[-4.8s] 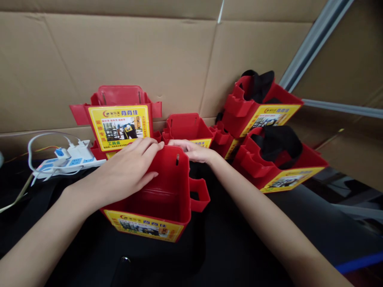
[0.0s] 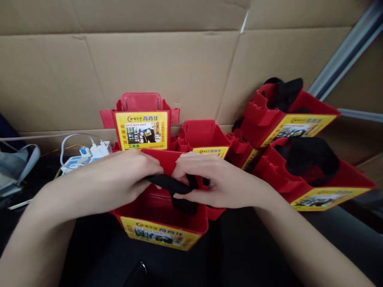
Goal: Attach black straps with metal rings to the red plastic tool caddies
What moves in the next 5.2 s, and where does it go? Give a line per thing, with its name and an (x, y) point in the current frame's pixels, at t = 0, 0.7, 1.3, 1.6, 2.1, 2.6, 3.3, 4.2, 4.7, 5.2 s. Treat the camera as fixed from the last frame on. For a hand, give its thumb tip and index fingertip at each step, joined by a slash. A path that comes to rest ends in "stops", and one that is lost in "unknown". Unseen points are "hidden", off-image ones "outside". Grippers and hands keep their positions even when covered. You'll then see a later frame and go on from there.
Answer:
black strap with metal rings: (177, 188) (181, 189) (158, 200) (148, 205) (148, 181) (122, 211) (116, 226) (117, 219) (118, 212) (125, 205)
left hand: (150, 179)/(157, 192) (127, 156)/(144, 159) unknown
right hand: (175, 195)/(176, 189) (191, 195)/(206, 195) (168, 174)/(157, 158) (161, 162)/(157, 158) (162, 158)/(149, 146) (178, 156)/(168, 146) (179, 161)/(169, 156) (179, 162)/(167, 158) (157, 159)/(161, 162) (165, 159)/(169, 164)

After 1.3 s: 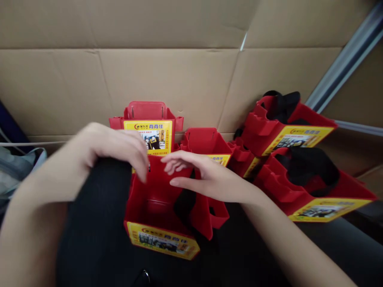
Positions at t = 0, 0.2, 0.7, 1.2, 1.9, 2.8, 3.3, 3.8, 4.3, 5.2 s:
red plastic tool caddy: (166, 207) (166, 209) (165, 208) (165, 205) (170, 211) (168, 212) (170, 209) (170, 214) (166, 222) (165, 224)
black strap with metal rings: (165, 207) (155, 211) (155, 188) (128, 216) (123, 232) (122, 224) (124, 217) (130, 211) (192, 152) (193, 152)
right hand: (176, 181)/(164, 166) (167, 169)/(164, 166) (169, 166)/(157, 154) (182, 163)/(173, 153) (184, 169)/(174, 164) (184, 170)/(172, 165) (161, 166)/(165, 169) (170, 166)/(173, 171) (238, 137)/(233, 137) (221, 136)/(218, 135)

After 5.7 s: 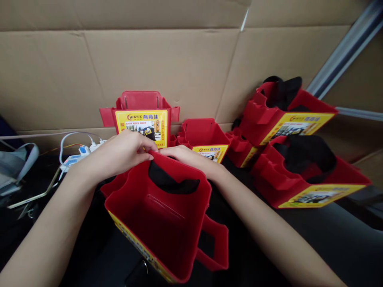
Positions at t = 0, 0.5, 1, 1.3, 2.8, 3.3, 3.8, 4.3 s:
red plastic tool caddy: (162, 215) (161, 216) (147, 206) (147, 206) (147, 207) (147, 207) (147, 207) (157, 227)
black strap with metal rings: (174, 182) (175, 164) (193, 130) (186, 137) (173, 151) (157, 159) (162, 159) (141, 151)
left hand: (150, 155)/(156, 155) (150, 154)/(153, 155) (134, 152)/(135, 154) (144, 145)/(147, 139) (171, 153)/(172, 147) (145, 132)/(149, 133) (149, 147)/(147, 151) (136, 140)/(134, 144)
right hand: (163, 163)/(151, 164) (186, 147)/(182, 149) (236, 112)/(221, 105) (206, 129)/(190, 125) (184, 149)/(182, 144) unknown

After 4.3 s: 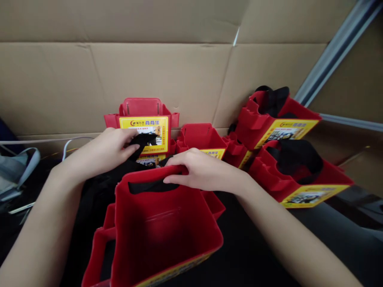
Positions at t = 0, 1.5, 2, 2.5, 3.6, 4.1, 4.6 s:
red plastic tool caddy: (162, 227) (197, 233) (195, 228) stops
black strap with metal rings: (144, 155) (173, 221) (196, 151) (207, 163) (170, 169) (205, 134) (197, 141)
left hand: (140, 145)/(137, 149) (112, 164)/(114, 167) unknown
right hand: (166, 178)/(169, 176) (192, 186)/(182, 192) (191, 149)/(183, 120) (187, 142)/(190, 138) (176, 154)/(174, 151) (213, 120)/(216, 124) (214, 121)/(212, 121)

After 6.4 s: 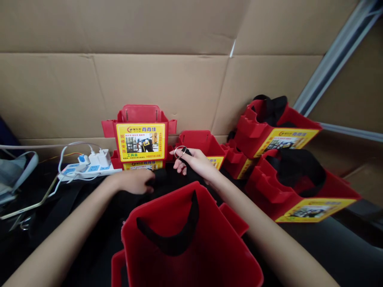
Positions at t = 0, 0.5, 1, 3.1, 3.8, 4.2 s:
red plastic tool caddy: (186, 242) (186, 242) (186, 242) (172, 253) (185, 251) (184, 252)
black strap with metal rings: (168, 177) (166, 160) (164, 168) (184, 168) stops
left hand: (154, 185)/(154, 185) (163, 152)/(161, 152) unknown
right hand: (175, 151)/(171, 154) (171, 170)/(175, 169) (183, 147)/(199, 155) unknown

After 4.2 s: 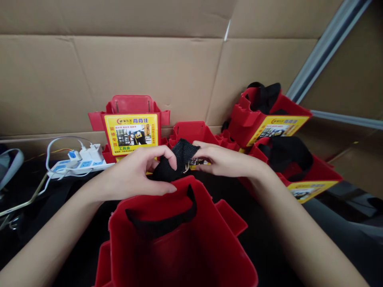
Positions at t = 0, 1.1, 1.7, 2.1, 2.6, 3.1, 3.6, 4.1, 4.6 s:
red plastic tool caddy: (177, 239) (160, 242) (174, 223) stops
black strap with metal rings: (178, 159) (175, 157) (168, 141) (161, 148) (162, 148) (163, 151) (163, 156) (166, 156) (189, 134)
left hand: (174, 187)/(170, 170) (177, 181)/(170, 166) (169, 148)/(165, 143) (166, 140)/(162, 134) (161, 137)/(160, 138) (164, 144)/(160, 145) (164, 148)/(167, 146) (165, 151)/(165, 152) (167, 153)/(164, 155)
right hand: (197, 166)/(185, 167) (147, 218)/(144, 215) (165, 140)/(165, 134) (165, 146)/(159, 137) (173, 134)/(172, 136) (168, 139)/(167, 139) (172, 144)/(171, 144) (170, 148)/(169, 151) (215, 114)/(215, 116)

